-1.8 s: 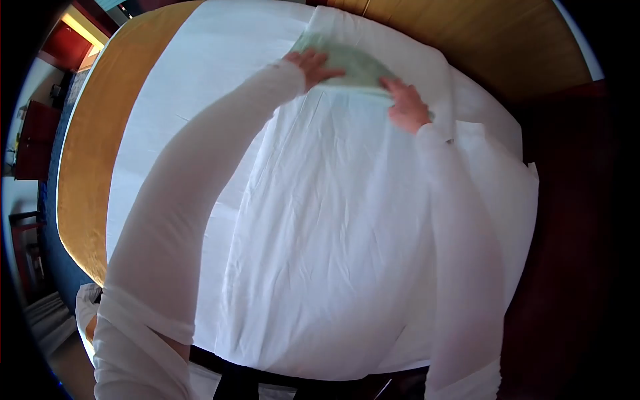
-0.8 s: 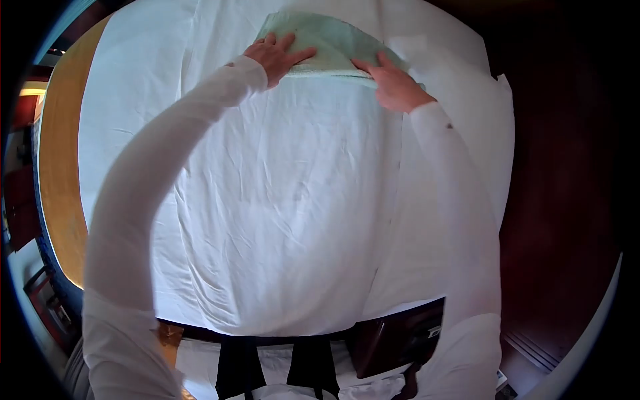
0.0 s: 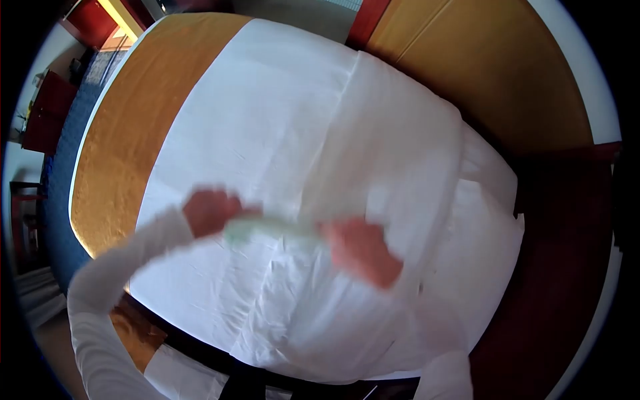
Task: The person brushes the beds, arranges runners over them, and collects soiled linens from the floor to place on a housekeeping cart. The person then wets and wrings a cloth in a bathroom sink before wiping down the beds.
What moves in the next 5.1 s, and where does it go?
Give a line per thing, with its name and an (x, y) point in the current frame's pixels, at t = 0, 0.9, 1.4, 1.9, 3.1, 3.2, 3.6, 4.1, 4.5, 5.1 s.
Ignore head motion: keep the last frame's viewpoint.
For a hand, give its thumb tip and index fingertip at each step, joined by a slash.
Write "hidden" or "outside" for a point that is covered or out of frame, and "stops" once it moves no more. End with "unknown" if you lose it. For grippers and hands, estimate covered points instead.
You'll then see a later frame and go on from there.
light green cloth: (275, 230) (189, 359) (371, 128) (215, 343) (315, 189) (330, 136) (391, 77) (438, 98) (373, 227) (476, 165)
left hand: (239, 220)/(260, 214) (160, 355)/(171, 354) (340, 149)/(361, 142) (183, 345)/(200, 342) (292, 232)/(295, 214) (292, 235)/(294, 217) (290, 241)/(291, 223) (289, 237)/(290, 219) (290, 232)/(291, 213) (290, 228)/(294, 208)
right hand: (336, 239)/(326, 231) (208, 366)/(200, 358) (405, 173)/(393, 148) (246, 367)/(234, 352) (342, 195)/(332, 197) (357, 141)/(346, 141) (403, 108)/(392, 96) (443, 113)/(434, 105) (402, 242)/(391, 238) (486, 168)/(477, 153)

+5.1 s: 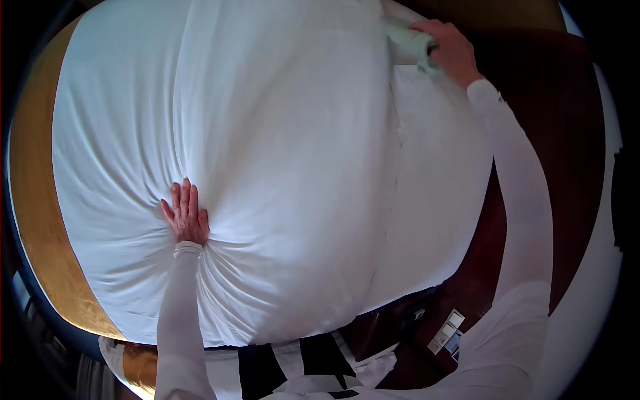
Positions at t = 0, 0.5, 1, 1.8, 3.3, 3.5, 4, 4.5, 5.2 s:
light green cloth: (415, 43) (345, 275) (214, 264) (256, 362) (312, 370) (259, 383) (146, 257) (163, 376) (173, 358)
left hand: (201, 207)/(192, 184) (196, 214)/(185, 192) (210, 317)/(215, 302) (224, 344)/(225, 340) (167, 296)/(144, 286) (155, 289)/(128, 272) (176, 347)/(157, 334) (97, 248)/(74, 234) (145, 332)/(130, 328)
right hand: (432, 45)/(413, 27) (354, 299)/(339, 292) (249, 277)/(215, 265) (260, 361)/(237, 352) (319, 368)/(311, 360) (273, 385)/(261, 377) (166, 284)/(149, 276) (176, 380)/(165, 375) (185, 369)/(175, 366)

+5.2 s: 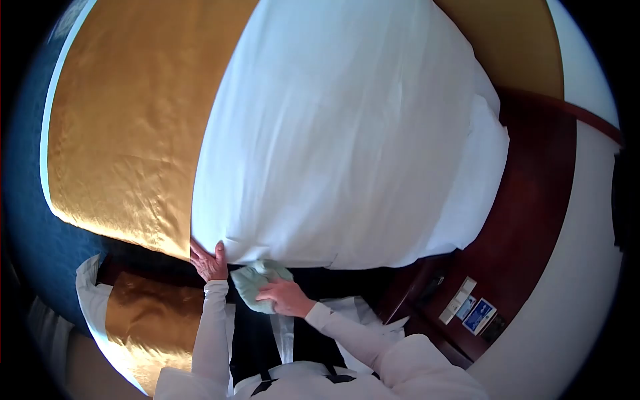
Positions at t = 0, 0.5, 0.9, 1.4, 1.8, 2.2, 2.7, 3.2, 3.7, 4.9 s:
light green cloth: (258, 282) (393, 120) (317, 282) (326, 316) (323, 319) (322, 317) (322, 319) (334, 326) (364, 228) (252, 251)
left hand: (221, 244)/(186, 240) (246, 273)/(245, 265) (352, 191)/(348, 192) (360, 203)/(351, 201) (356, 204)/(348, 204) (354, 215)/(348, 215) (359, 230)/(353, 229) (334, 264)/(329, 262) (310, 276)/(310, 268) (373, 236)/(392, 223)
right hand: (275, 298)/(258, 295) (399, 138)/(389, 115) (323, 297)/(313, 291) (331, 327)/(326, 320) (330, 328)/(324, 322) (327, 326)/(322, 319) (328, 328)/(323, 322) (341, 332)/(338, 325) (346, 256)/(344, 246) (260, 252)/(266, 245)

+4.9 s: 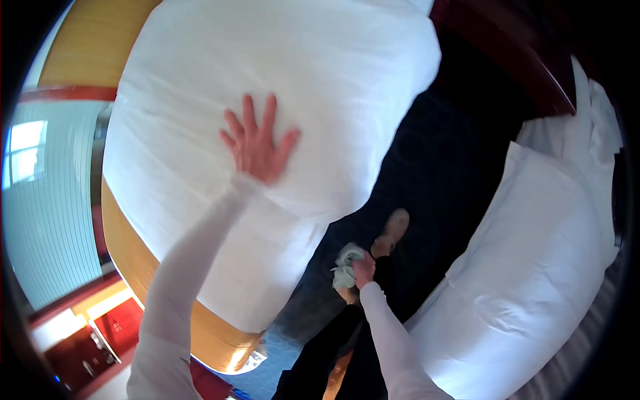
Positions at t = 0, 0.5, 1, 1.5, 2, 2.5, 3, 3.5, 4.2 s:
light green cloth: (347, 266) (379, 132) (430, 66) (449, 97) (396, 157) (357, 174) (462, 285) (561, 343) (576, 260)
left hand: (294, 132)/(269, 99) (339, 221)/(346, 195) (334, 223)/(347, 196) (333, 229)/(343, 200) (334, 222)/(343, 197) (336, 224)/(335, 215) (458, 326)/(457, 283) (581, 327)/(577, 318) (581, 237)/(582, 237)
right hand: (354, 258)/(357, 244) (360, 162)/(369, 141) (412, 96)/(428, 70) (446, 109)/(455, 102) (404, 154)/(403, 144) (349, 202)/(350, 181) (473, 299)/(450, 279) (541, 364)/(547, 350) (557, 284)/(563, 282)

